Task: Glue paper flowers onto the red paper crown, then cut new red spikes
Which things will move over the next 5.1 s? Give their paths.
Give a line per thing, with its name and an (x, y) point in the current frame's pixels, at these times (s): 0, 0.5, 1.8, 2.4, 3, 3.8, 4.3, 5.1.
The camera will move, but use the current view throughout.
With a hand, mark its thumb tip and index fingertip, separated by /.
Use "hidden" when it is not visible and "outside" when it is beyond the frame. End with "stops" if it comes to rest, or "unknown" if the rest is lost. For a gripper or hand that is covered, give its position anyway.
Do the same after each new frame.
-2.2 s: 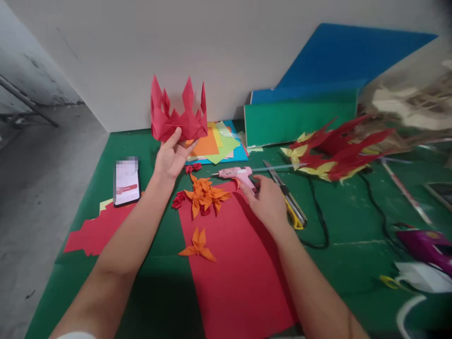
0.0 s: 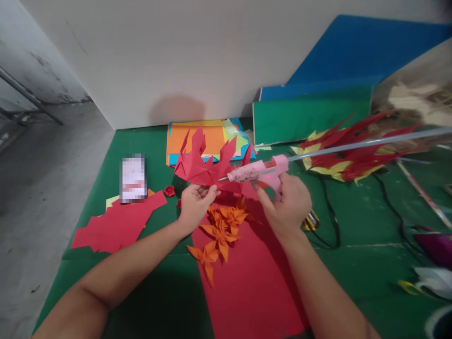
red paper crown: (210, 168) (212, 167) (210, 167) (212, 168) (212, 168) (211, 167) (202, 164) (195, 162)
pink hot glue gun: (264, 170) (264, 170) (269, 172) (279, 169) (270, 173) (286, 172) (276, 172) (249, 175)
left hand: (223, 187)/(209, 195) (222, 187)/(212, 189) (219, 184)/(208, 186) (222, 186)/(212, 189) (219, 186)/(211, 189) (219, 185)/(208, 187) (211, 180)/(202, 180) (202, 178)/(194, 176)
right hand: (255, 184)/(265, 179) (259, 183)/(267, 175) (265, 182)/(272, 180) (273, 179)/(280, 178) (259, 184)/(273, 186) (264, 184)/(284, 191) (269, 182)/(277, 180) (258, 182)/(259, 177)

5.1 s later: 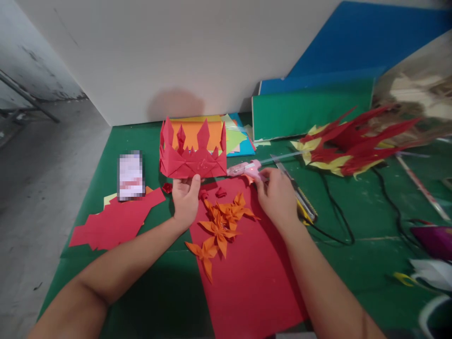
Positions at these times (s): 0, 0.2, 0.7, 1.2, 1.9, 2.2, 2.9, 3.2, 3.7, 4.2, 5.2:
orange paper flower: hidden hidden (237, 208) (248, 187) (242, 215) (228, 198) (207, 174) (206, 174) (205, 175) (204, 176) (204, 179)
left hand: (200, 174)/(191, 172) (199, 174)/(191, 168) (200, 175)/(189, 161) (208, 179)/(192, 161) (201, 179)/(190, 169) (202, 179)/(191, 169) (205, 180)/(195, 175) (204, 182)/(195, 171) (208, 182)/(196, 174) (210, 180)/(197, 172) (211, 179)/(205, 175)
right hand: (257, 178)/(258, 172) (251, 184)/(247, 184) (244, 197)/(240, 202) (263, 185)/(251, 187) (238, 197)/(238, 210) unknown

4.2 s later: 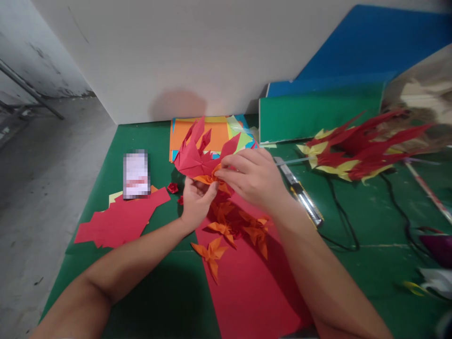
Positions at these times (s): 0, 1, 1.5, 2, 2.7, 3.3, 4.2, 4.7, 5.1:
orange paper flower: (214, 177) (213, 180) (214, 179) (214, 177) (214, 177) (216, 179) (217, 183) (212, 188) (209, 189)
left hand: (220, 180)/(206, 173) (220, 180)/(214, 176) (219, 180)/(212, 179) (221, 182)/(210, 176) (222, 182)/(211, 176) (224, 185)/(217, 180) (224, 186)/(217, 184) (213, 178)/(208, 183) (210, 178)/(206, 187)

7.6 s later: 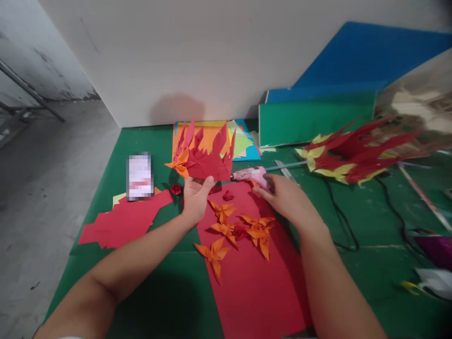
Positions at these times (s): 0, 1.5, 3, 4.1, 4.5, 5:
red paper crown: (206, 158) (218, 164) stops
pink hot glue gun: (253, 176) (268, 166) (266, 169) (286, 167) (290, 163) (277, 167)
orange paper flower: (179, 164) (192, 162) (190, 161) (197, 162) stops
left hand: (213, 176)/(203, 169) (222, 184)/(215, 182) (219, 180)/(209, 179) (225, 184)/(206, 189) (222, 183)/(206, 187) (222, 182)/(209, 186)
right hand: (254, 185)/(263, 177) (263, 180)/(275, 163) (263, 180)/(269, 173) (280, 180)/(288, 170) (269, 178)/(282, 176) (267, 178)/(277, 177)

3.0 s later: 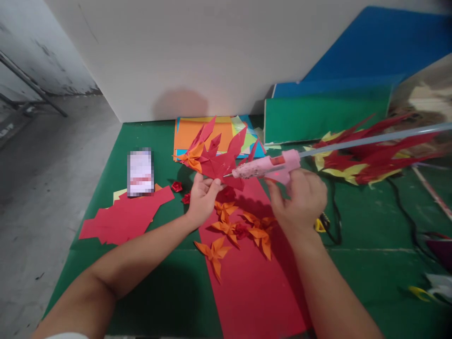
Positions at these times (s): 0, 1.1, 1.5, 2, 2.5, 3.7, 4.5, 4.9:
red paper crown: (220, 160) (224, 163) (222, 163) (222, 163) (220, 163) (210, 156) stops
pink hot glue gun: (272, 167) (295, 164) (299, 160) (285, 165) (288, 165) (258, 173) stops
orange paper flower: (192, 157) (199, 158) (197, 157) (196, 158) (196, 158) (177, 161) stops
orange paper flower: hidden hidden hidden hidden hidden (262, 230) (257, 219) (249, 218)
left hand: (222, 178)/(211, 176) (228, 182)/(208, 187) (224, 180)/(208, 185) (225, 180)/(211, 183) (225, 180)/(209, 184) (213, 174)/(203, 178) stops
right hand: (268, 179)/(275, 171) (287, 178)/(296, 168) (275, 176)/(289, 174) (273, 176)/(284, 175) (278, 176)/(286, 166) (267, 191)/(267, 192) (261, 209)/(255, 206) (257, 214)/(252, 213)

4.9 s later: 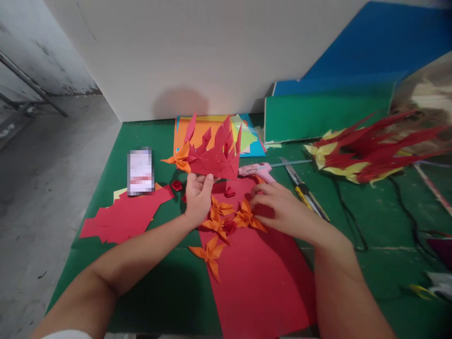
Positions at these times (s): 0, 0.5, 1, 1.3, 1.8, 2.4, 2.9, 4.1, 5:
orange paper flower: (179, 159) (179, 160) (181, 159) (185, 161) (184, 165) (183, 162) (182, 163) (183, 168) (190, 169)
orange paper flower: (249, 217) (246, 220) (259, 197) (241, 188) (225, 164) (219, 168) (218, 169) (216, 172) (224, 180)
left hand: (214, 173)/(204, 179) (214, 174)/(206, 177) (216, 174)/(208, 178) (220, 178)/(210, 176) (224, 182)/(212, 177) (219, 180)/(208, 174) (221, 180)/(213, 178) (221, 180)/(221, 184) (228, 186)/(222, 192)
right hand: (257, 213)/(252, 212) (247, 221)/(251, 217) (257, 200)/(263, 200) (249, 189)/(249, 184) (233, 173)/(234, 173) (227, 176)/(217, 170) (225, 177)/(216, 171) (229, 178)/(215, 172) (236, 170)/(227, 173)

